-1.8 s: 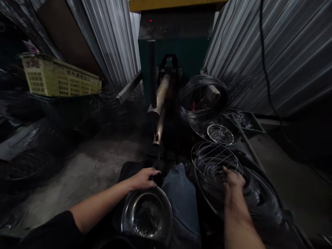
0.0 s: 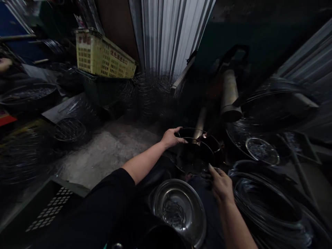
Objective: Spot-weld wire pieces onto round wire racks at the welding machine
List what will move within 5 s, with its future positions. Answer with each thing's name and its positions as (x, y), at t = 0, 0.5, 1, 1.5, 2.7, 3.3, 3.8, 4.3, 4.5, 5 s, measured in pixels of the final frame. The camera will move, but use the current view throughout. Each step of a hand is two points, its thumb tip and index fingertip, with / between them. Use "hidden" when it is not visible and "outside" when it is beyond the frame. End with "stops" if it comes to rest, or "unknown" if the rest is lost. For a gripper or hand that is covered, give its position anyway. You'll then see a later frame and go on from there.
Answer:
round wire rack: (198, 150) (194, 149) (197, 138) (198, 136) (198, 138) (187, 134) (189, 135) (191, 136) (190, 136) (194, 133)
short bent wire pieces: hidden hidden hidden hidden (177, 201) hidden hidden hidden (215, 201) (214, 196)
left hand: (187, 142)/(183, 127) (185, 129)/(180, 126) (177, 140)/(172, 136) (178, 141)/(173, 137) (178, 144)/(172, 139) (180, 142)/(176, 138) unknown
right hand: (208, 163)/(208, 167) (211, 150)/(214, 159) unknown

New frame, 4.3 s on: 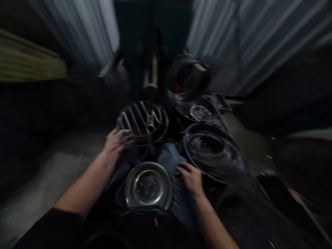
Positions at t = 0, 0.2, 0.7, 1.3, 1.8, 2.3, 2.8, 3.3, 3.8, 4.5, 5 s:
round wire rack: (143, 122) (141, 122) (141, 118) (141, 121) (138, 118) (137, 114) (136, 112) (138, 111) (139, 111) (142, 113) (141, 115)
short bent wire pieces: hidden (173, 165) (171, 162) (172, 163) (151, 132) (149, 127) (147, 125) (149, 124) (149, 121) (158, 132) (150, 135)
left hand: (129, 132)/(124, 129) (128, 130)/(123, 128) (126, 126)/(122, 124) (125, 127)/(121, 125) (122, 124)/(119, 120) (120, 118)/(119, 112) (121, 114)/(119, 111) (122, 112)/(121, 108) (124, 111)/(121, 109) (125, 111)/(121, 111) (125, 116)/(119, 115)
right hand: (176, 162)/(173, 163) (172, 161)/(175, 162) (166, 158)/(173, 160) (168, 159)/(172, 159) (147, 131)/(151, 130) (146, 127)/(150, 127) (145, 126)/(150, 126) (147, 123)/(151, 123) (146, 120)/(152, 121) (155, 129)/(164, 128) (148, 134)/(154, 132)

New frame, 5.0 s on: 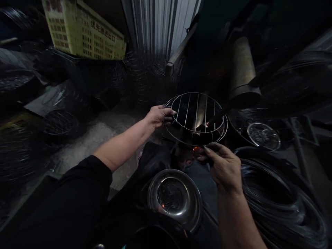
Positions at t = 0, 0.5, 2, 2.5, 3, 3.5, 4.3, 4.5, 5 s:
round wire rack: (196, 118) (196, 121) (198, 116) (200, 114) (202, 113) (201, 114) (202, 115) (199, 114) (198, 122)
short bent wire pieces: (203, 149) hidden (203, 138) (204, 133) (207, 129) (204, 133) (215, 155) (207, 185) (211, 185)
left hand: (176, 113)/(170, 110) (178, 115)/(173, 112) (180, 113)/(176, 108) (181, 110)/(176, 107) (182, 108)/(177, 105) (184, 108)/(177, 105) (182, 103)/(177, 100) (179, 108)/(174, 104) (179, 117)/(174, 113)
right hand: (204, 147)/(208, 145) (212, 186)/(216, 185) (202, 138)/(206, 140) (204, 132)/(208, 134) (208, 126)/(210, 130) (205, 133)/(207, 133) (213, 155)/(217, 153) (207, 182)/(211, 180) (208, 180)/(214, 181)

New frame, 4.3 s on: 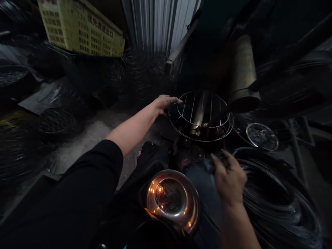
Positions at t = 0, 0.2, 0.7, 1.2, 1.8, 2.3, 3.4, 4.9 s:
round wire rack: (201, 116) (197, 115) (197, 123) (198, 123) (196, 125) (195, 128) (200, 127) (199, 115)
short bent wire pieces: (214, 156) (205, 187) (209, 187) (204, 161) (206, 150) (205, 166) (213, 208) (199, 135)
left hand: (181, 104)/(175, 100) (178, 108)/(173, 104) (178, 118)/(172, 114) (176, 119)/(169, 116) (175, 119)/(172, 113) (177, 120)/(172, 115) (179, 123)/(172, 120) (182, 116)/(174, 112)
right hand: (212, 157)/(215, 154) (205, 184)/(209, 181) (206, 182)/(212, 183) (205, 162)/(206, 163) (208, 153)/(205, 157) (203, 165)/(205, 155) (218, 209)/(211, 205) (199, 135)/(199, 135)

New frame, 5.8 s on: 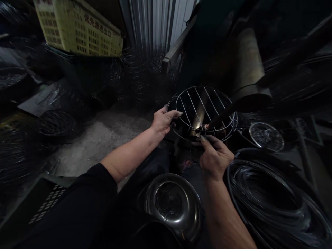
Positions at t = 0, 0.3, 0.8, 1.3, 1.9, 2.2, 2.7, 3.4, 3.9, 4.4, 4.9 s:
round wire rack: (203, 113) (203, 114) (203, 117) (202, 115) (201, 120) (202, 122) (201, 115) (203, 114) (203, 114) (203, 116) (201, 116)
short bent wire pieces: (200, 134) (201, 133) (202, 133) (214, 162) (225, 201) (200, 141) (201, 136) (203, 133) (200, 136) stops
left hand: (182, 113)/(176, 109) (183, 112)/(176, 109) (183, 112)/(176, 109) (182, 105)/(174, 101) (179, 116)/(172, 112) (183, 118)/(173, 114) (183, 114)/(175, 110) (184, 111)/(177, 107) (184, 109)/(177, 105) (185, 110)/(177, 106) (180, 110)/(174, 107)
right hand: (201, 136)/(204, 136) (202, 134)/(205, 135) (204, 134)/(204, 134) (215, 166)/(214, 160) (225, 204)/(219, 198) (201, 142)/(197, 141) (202, 137)/(203, 137) (203, 134)/(203, 135) (202, 139)/(203, 136) (204, 140)/(207, 139) (203, 143)/(201, 138)

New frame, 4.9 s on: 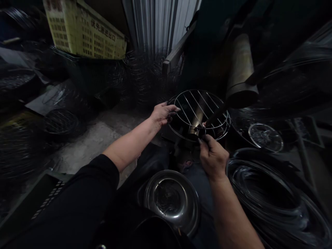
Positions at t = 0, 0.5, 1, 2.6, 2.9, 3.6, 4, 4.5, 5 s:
round wire rack: (199, 115) (197, 114) (197, 115) (197, 116) (194, 116) (192, 117) (193, 127) (190, 126) (192, 120)
short bent wire pieces: hidden hidden hidden hidden hidden hidden hidden (179, 188) (198, 142)
right hand: (201, 140)/(199, 136) (202, 139)/(200, 134) (202, 139)/(199, 133) (202, 137)/(199, 135) (203, 137)/(202, 133) (176, 200)/(172, 193) (171, 196)/(166, 195) (180, 192)/(172, 187) (199, 143)/(199, 141)

